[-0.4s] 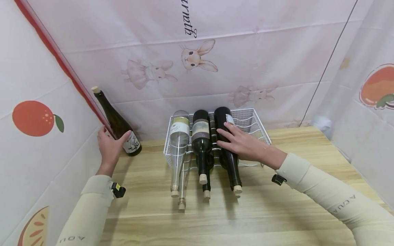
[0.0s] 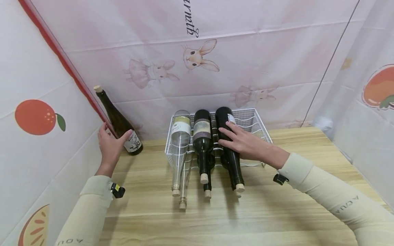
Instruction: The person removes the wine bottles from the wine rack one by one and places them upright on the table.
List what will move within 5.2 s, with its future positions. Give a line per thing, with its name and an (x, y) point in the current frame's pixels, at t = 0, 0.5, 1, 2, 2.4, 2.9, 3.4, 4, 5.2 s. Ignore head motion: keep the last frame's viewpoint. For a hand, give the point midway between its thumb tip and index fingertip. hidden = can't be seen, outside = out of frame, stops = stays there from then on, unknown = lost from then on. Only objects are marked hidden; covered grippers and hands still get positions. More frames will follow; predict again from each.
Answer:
tapered dark green wine bottle: (230, 146) (230, 145) (232, 142) (233, 136) (234, 135) (236, 133) (236, 130) (238, 127) (235, 123)
left hand: (116, 126) (117, 125) (123, 122) (142, 117) (153, 118) (162, 119) (170, 120) (179, 120) (191, 119)
right hand: (223, 144) (225, 143) (227, 139) (225, 132) (225, 131) (225, 129) (225, 127) (225, 124) (220, 121)

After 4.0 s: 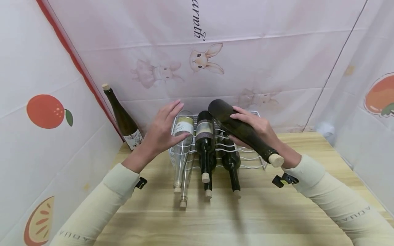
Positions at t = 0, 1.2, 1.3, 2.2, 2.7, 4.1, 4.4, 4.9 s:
tapered dark green wine bottle: (241, 129) (238, 125) (238, 125) (241, 123) (241, 122) (235, 123) (233, 123) (226, 122)
left hand: (184, 120) (196, 120) (196, 120) (211, 122) (215, 122) (217, 121) (214, 121) (208, 120)
right hand: (228, 125) (224, 122) (224, 123) (225, 119) (224, 118) (219, 120) (216, 121) (212, 122)

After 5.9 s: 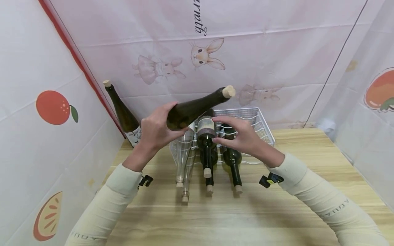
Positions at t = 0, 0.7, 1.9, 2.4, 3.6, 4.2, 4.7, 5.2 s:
tapered dark green wine bottle: (187, 113) (167, 111) (155, 115) stops
left hand: (180, 116) (165, 117) (155, 118) (157, 119) (155, 121) stops
right hand: (211, 131) (211, 135) (206, 140) (205, 144) (202, 144) stops

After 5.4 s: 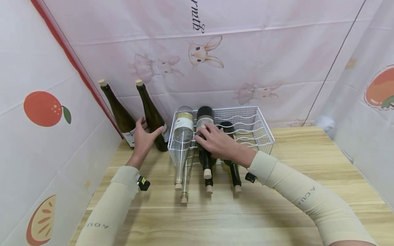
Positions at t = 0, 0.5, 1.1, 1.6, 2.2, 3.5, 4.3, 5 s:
shouldered dark wine bottle with purple label: (206, 138) (206, 138) (208, 136) (209, 134) (210, 131) (212, 129) (212, 128) (207, 123)
left hand: (151, 122) (149, 122) (149, 121) (153, 121) (160, 123) (181, 133) (193, 133) (196, 129)
right hand: (200, 143) (200, 144) (203, 141) (204, 139) (202, 135) (205, 129) (204, 128) (203, 123)

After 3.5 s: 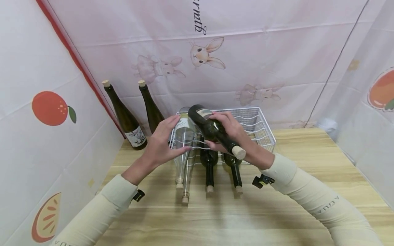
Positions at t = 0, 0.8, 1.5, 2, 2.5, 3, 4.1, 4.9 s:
shouldered dark wine bottle with purple label: (213, 129) (213, 129) (208, 124) (206, 125) (204, 127) (202, 127) (182, 126) (157, 124)
left hand: (182, 133) (194, 133) (197, 130) (197, 125) (196, 125) (192, 126) (173, 127) (153, 128)
right hand: (206, 129) (205, 129) (205, 124) (204, 125) (202, 126) (199, 128) (196, 131) (189, 144)

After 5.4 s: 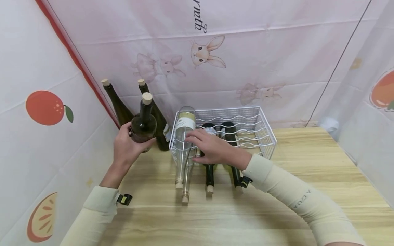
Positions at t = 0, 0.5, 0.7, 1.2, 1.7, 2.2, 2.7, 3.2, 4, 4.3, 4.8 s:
shouldered dark wine bottle with purple label: (143, 128) (134, 132) (132, 133) (129, 138) (127, 138) stops
left hand: (142, 132) (135, 136) (133, 137) (130, 141) (129, 142) (127, 141) (127, 141) (126, 141) (121, 142) (120, 142) (123, 143)

